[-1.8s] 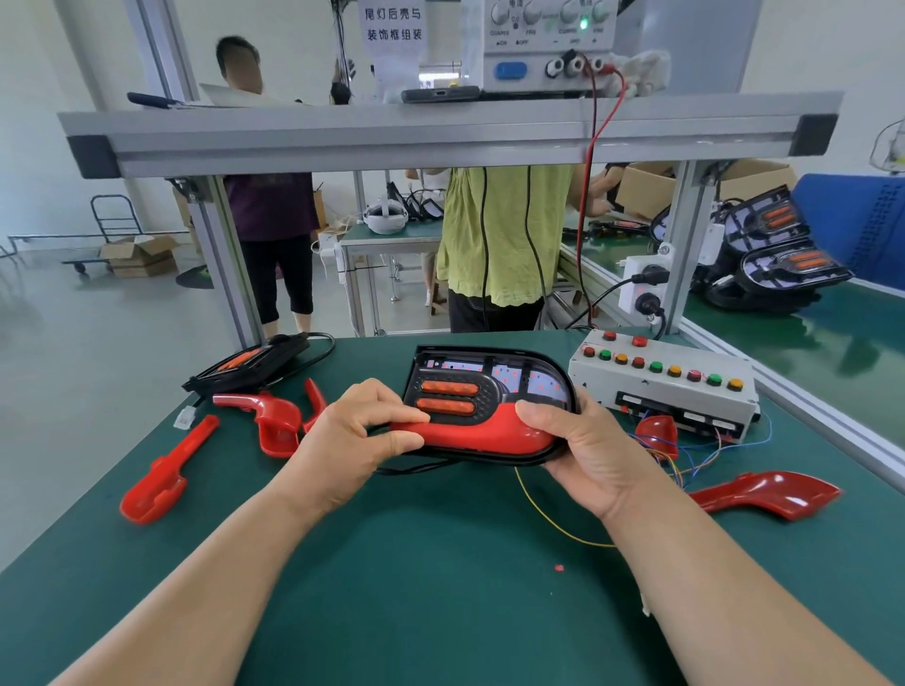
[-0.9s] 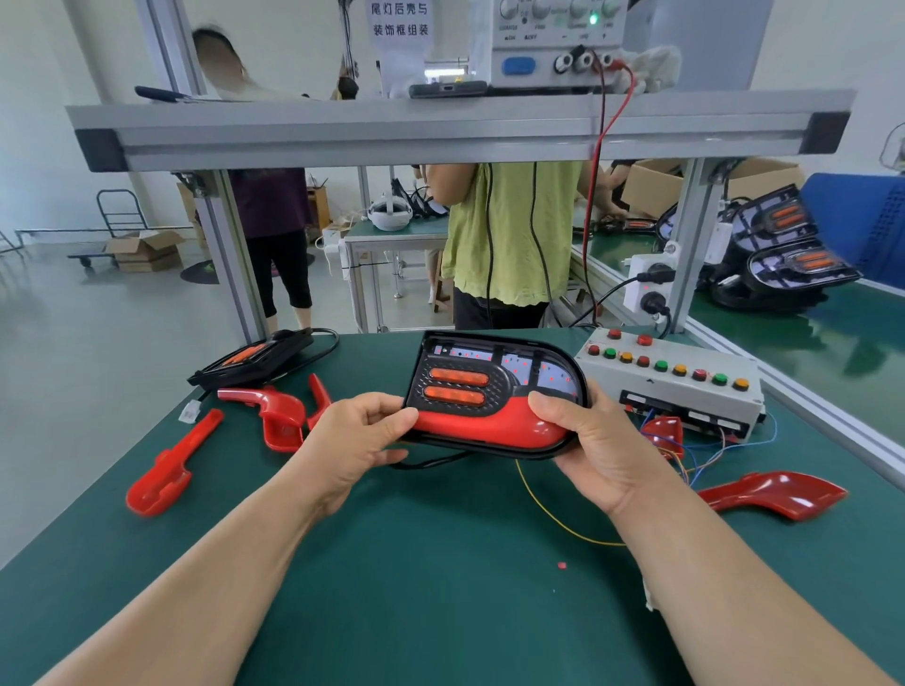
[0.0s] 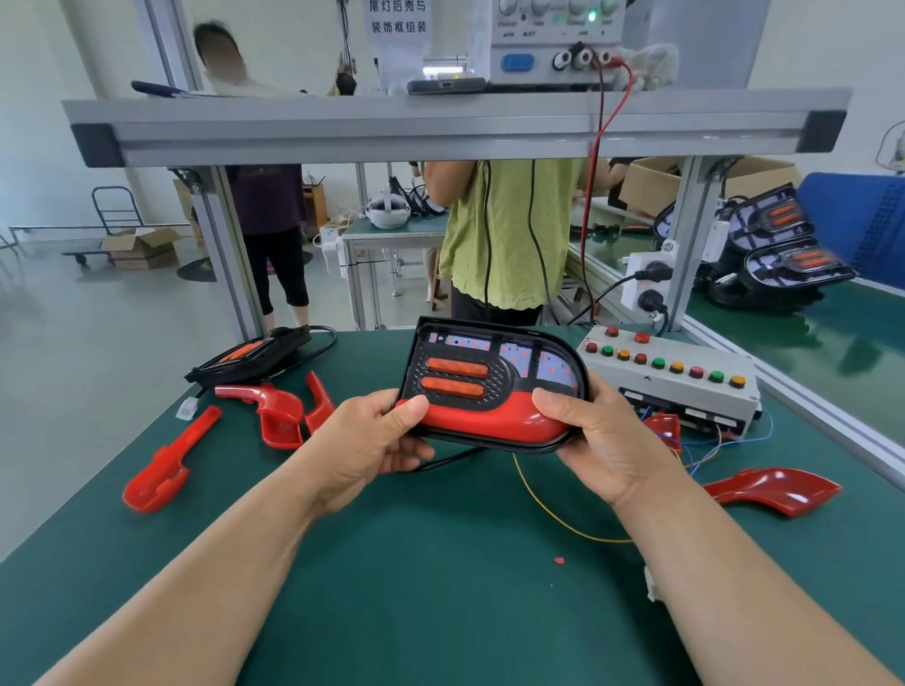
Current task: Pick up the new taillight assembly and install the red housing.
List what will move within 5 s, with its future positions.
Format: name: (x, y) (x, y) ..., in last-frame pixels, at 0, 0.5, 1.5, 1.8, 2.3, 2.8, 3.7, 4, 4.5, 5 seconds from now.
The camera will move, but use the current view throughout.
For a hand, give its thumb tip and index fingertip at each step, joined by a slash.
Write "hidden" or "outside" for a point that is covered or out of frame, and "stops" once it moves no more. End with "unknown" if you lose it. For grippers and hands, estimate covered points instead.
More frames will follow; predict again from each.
black taillight assembly with cable: (492, 383) (490, 381) (499, 356) (517, 356) (516, 354) (500, 385) (514, 401) (518, 401) (521, 400) (484, 428)
curved red housing piece: (320, 402) (320, 402) (320, 402) (320, 402) (320, 402) (320, 402) (378, 426) (370, 449) (391, 481) (438, 362)
left hand: (427, 400)/(441, 412) (407, 393)/(437, 411) (434, 396)/(461, 399) (469, 404)/(484, 402) (471, 406)/(485, 410) (435, 415)/(448, 426) (315, 439)/(375, 396) (380, 425)/(373, 413) (367, 458)/(389, 440) (389, 385)/(403, 356)
right hand: (531, 404)/(518, 362) (520, 437)/(516, 375) (488, 411)/(484, 381) (484, 409)/(475, 394) (477, 409)/(475, 403) (557, 358)/(539, 358) (582, 356)/(558, 365) (585, 354)/(562, 362) (591, 349)/(560, 358) (557, 367)/(521, 374)

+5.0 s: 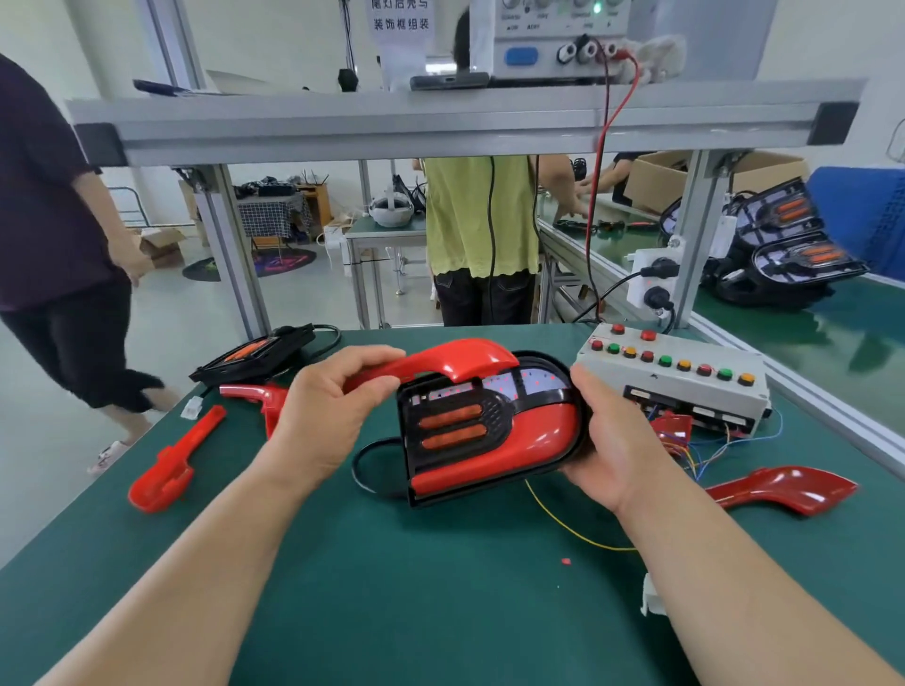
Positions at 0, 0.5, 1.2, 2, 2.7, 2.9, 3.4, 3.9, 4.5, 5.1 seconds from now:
black taillight assembly with cable: (489, 427) (474, 438) (478, 440) (474, 444) (469, 445) (469, 445) (466, 445) (477, 436) (476, 437) (473, 429)
curved red housing piece: (443, 361) (467, 377) (481, 392) (479, 397) (478, 399) (478, 397) (475, 398) (478, 390) (478, 393) (477, 384)
left hand: (393, 384)/(406, 354) (416, 392)/(441, 360) (424, 406)/(448, 378) (418, 405)/(447, 377) (425, 406)/(452, 378) (424, 405)/(451, 379) (418, 406)/(450, 379) (418, 384)/(406, 340) (415, 389)/(439, 399) (393, 376)/(435, 395)
right hand: (563, 365)/(526, 372) (544, 367)/(504, 380) (543, 366)/(503, 379) (549, 358)/(508, 393) (494, 402)/(498, 384) (499, 400)/(496, 386) (501, 399)/(496, 386) (510, 393)/(509, 382) (511, 396)/(506, 379) (531, 363)/(504, 379)

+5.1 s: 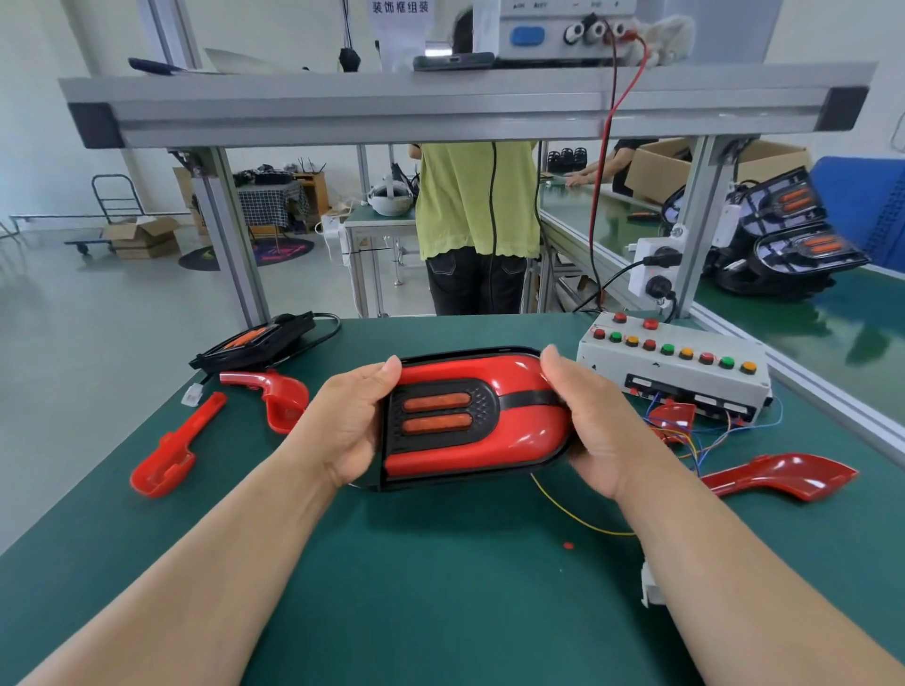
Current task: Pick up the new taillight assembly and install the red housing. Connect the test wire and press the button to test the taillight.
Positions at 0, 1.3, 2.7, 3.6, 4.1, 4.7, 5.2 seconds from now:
black taillight assembly with cable: (475, 416) (430, 401) (449, 401) (433, 396) stops
curved red housing piece: (481, 371) (430, 371) (453, 378) (422, 372) stops
multicolored test wire with white connector: (670, 433) (660, 430) (540, 411) (609, 412) (546, 397) (529, 417) (524, 427)
left hand: (395, 363)/(437, 381) (396, 362)/(388, 338) (444, 386)/(445, 362) (501, 456)/(484, 473) (498, 433)/(487, 449) (489, 420)/(498, 412) (488, 426)/(502, 418)
right hand: (535, 349)/(507, 366) (514, 416)/(515, 417) (512, 420)/(511, 417) (587, 406)/(613, 408) (538, 400)/(534, 393) (535, 433)/(520, 387) (533, 440)/(518, 405)

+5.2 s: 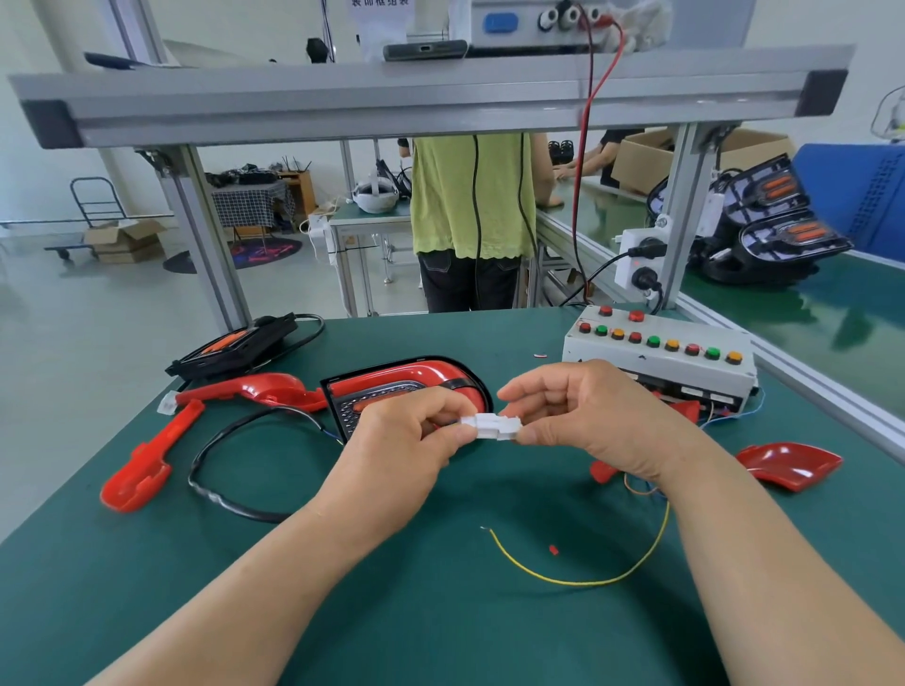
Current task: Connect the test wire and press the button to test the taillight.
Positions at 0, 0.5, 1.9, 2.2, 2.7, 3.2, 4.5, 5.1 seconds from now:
black taillight assembly with cable: (403, 395) (403, 395) (403, 395) (419, 407) stops
multicolored test wire with white connector: (509, 426) (502, 422) (566, 463) stops
left hand: (470, 426)/(484, 418) (472, 428)/(481, 424) (332, 355)/(336, 349) (345, 363)/(345, 364) (345, 377)/(364, 381) (352, 374)/(374, 385) (353, 373)/(371, 378) (353, 375)/(369, 395)
right hand: (517, 440)/(501, 404) (504, 432)/(494, 402) (542, 373)/(547, 351) (532, 377)/(552, 391) (534, 379)/(570, 361) (540, 381)/(563, 366) (586, 370)/(609, 325) (587, 367)/(611, 322)

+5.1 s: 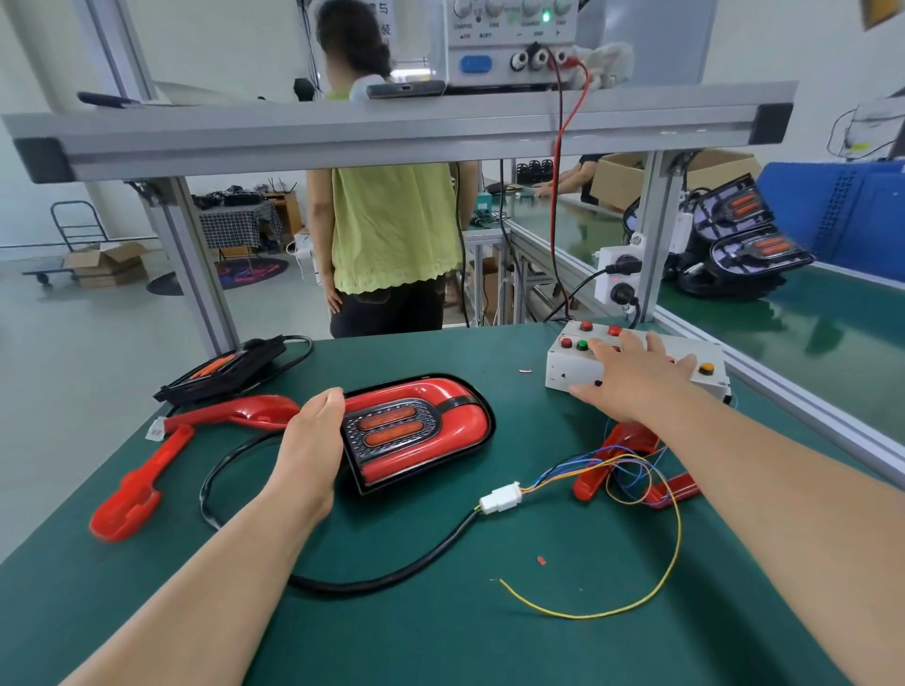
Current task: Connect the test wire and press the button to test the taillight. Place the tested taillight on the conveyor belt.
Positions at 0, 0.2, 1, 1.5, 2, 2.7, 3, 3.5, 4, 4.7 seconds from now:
multicolored test wire with white connector: (554, 474) (554, 474) (554, 474) (509, 490) (504, 452) (507, 456) (520, 465) (520, 472) (542, 488) (639, 443)
left hand: (343, 396)/(359, 415) (343, 393)/(358, 396) (342, 394)/(361, 405) (351, 375)/(340, 349) (499, 450)/(468, 488) (494, 457)/(470, 485) (503, 471)/(484, 502) (508, 474)/(481, 508) (495, 483)/(477, 495) (334, 380)/(341, 411)
right hand: (569, 381)/(591, 337) (570, 385)/(591, 339) (549, 374)/(559, 339) (501, 506)/(497, 489) (487, 469)/(481, 459) (489, 470)/(490, 470) (507, 482)/(497, 474) (513, 488)/(505, 479) (538, 502)/(536, 493) (412, 587)/(382, 542)

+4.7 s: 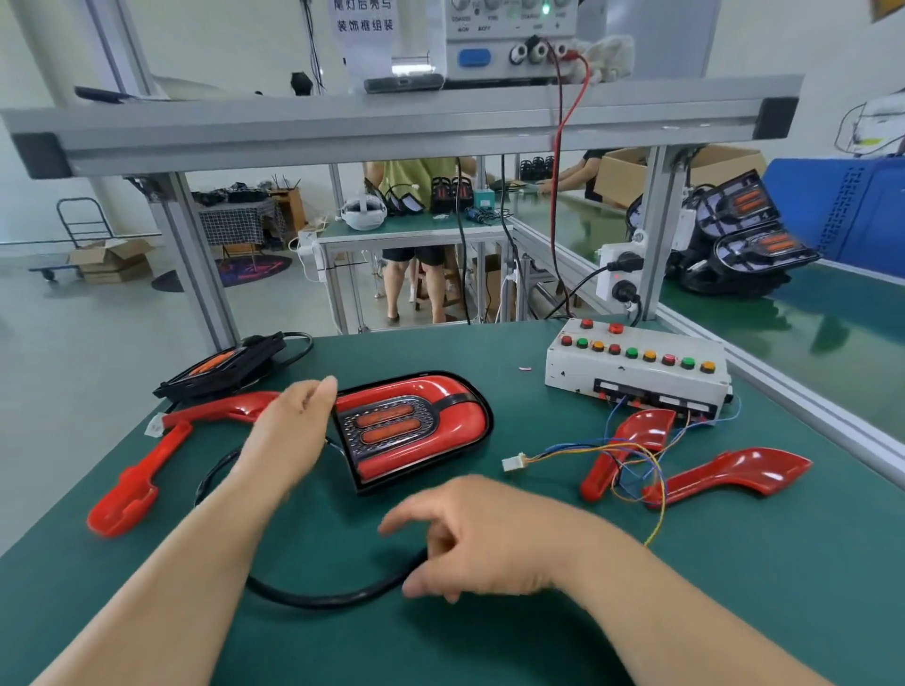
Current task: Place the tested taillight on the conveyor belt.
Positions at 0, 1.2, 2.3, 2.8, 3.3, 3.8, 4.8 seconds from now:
black taillight assembly with cable: (410, 426) (475, 380) (427, 422) (451, 421) (451, 426) (497, 396) outside
curved red housing piece: (402, 389) (450, 341) (395, 380) (418, 387) (416, 387) (457, 360) outside
left hand: (331, 377)/(339, 408) (386, 381)/(404, 390) (372, 372)/(450, 406) (381, 368)/(441, 401) (369, 356)/(437, 404) (421, 379)/(468, 390) outside
right hand: (406, 585)/(377, 540) (534, 362)/(504, 365) (486, 396)/(452, 414) (505, 374)/(453, 406) (516, 376)/(467, 399) (549, 347)/(505, 372) outside

